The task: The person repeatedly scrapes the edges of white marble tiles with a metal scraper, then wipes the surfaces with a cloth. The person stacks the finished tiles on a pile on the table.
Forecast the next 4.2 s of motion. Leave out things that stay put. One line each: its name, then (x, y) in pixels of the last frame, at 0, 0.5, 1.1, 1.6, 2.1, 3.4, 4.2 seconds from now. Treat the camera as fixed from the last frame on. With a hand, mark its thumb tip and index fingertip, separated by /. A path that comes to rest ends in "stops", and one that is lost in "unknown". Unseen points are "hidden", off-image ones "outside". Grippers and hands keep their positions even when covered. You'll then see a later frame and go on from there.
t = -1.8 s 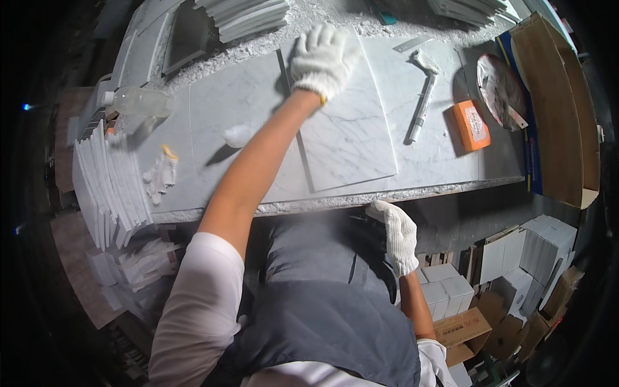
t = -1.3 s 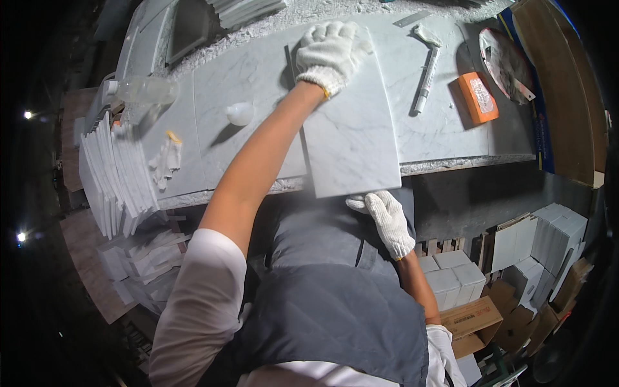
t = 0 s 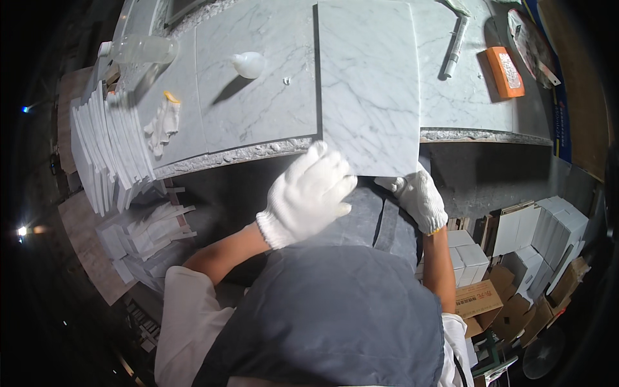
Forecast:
small white-wrapped metal scraper: (456, 6) (456, 6) (452, 4) outside (360, 151) (473, 75) (503, 148)
left hand: (340, 198)/(352, 180) (329, 196)/(330, 192) (335, 192)/(333, 187) (334, 192)/(332, 187) (336, 166)/(327, 181) (366, 180)/(371, 159) (425, 152)/(431, 103)
right hand: (383, 177)/(386, 161) (467, 143)/(461, 139) (456, 13)/(466, 7) outside (372, 177)/(361, 152) (469, 102)/(473, 78) (496, 164)/(505, 151)

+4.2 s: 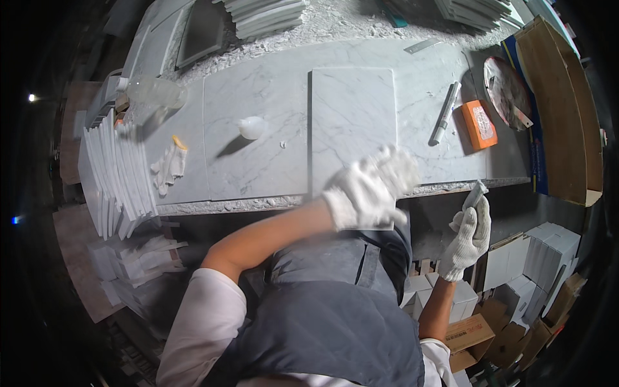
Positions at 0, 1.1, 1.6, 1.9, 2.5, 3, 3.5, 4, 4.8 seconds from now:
small white-wrapped metal scraper: (475, 195) (460, 144) (354, 109) (341, 103) (333, 97) (425, 81) (430, 88) stops
left hand: (403, 206)/(409, 161) (394, 242)/(411, 216) (356, 214)/(360, 190) (359, 212)/(367, 189) (362, 220)/(367, 193) (361, 211)/(363, 191) (362, 217)/(367, 189) (384, 152)/(382, 114) (325, 248)/(325, 244)
right hand: (469, 210)/(478, 197) (453, 168)/(462, 149) (364, 128)/(357, 107) (340, 120)/(348, 107) (334, 113)/(337, 103) (434, 102)/(429, 84) (447, 178)/(446, 162) (413, 219)/(418, 206) (393, 207)/(379, 213)

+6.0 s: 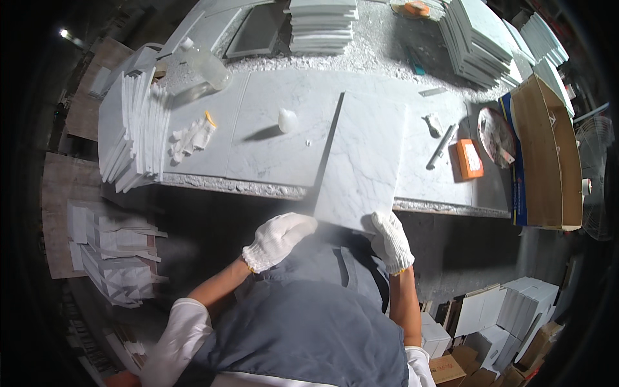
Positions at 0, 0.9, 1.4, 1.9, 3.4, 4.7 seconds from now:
white veined marble tile: (363, 160) (399, 33) (388, 3) (381, 4) stops
left hand: (308, 230)/(310, 226) (254, 173)/(249, 178) (263, 184)/(245, 183) stops
right hand: (368, 216)/(367, 216) (430, 83)/(426, 84) (412, 22)/(408, 25) (403, 19)/(399, 22) (402, 19)/(398, 20) (398, 21)/(394, 22)

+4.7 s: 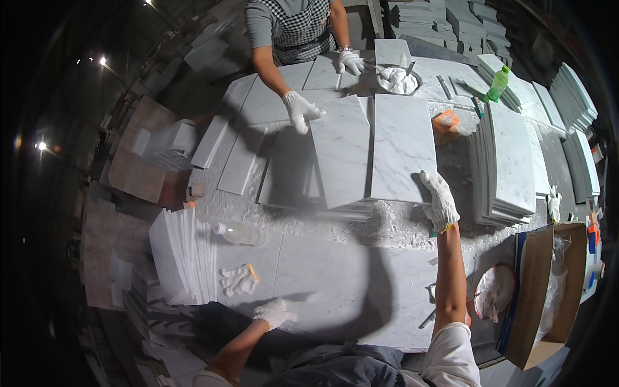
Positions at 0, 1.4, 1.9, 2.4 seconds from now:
white veined marble tile: (403, 147) (349, 137) (345, 135) (345, 141)
right hand: (420, 178)/(418, 171) (365, 149)/(383, 166) (350, 187)/(351, 160) (379, 246)/(374, 237)

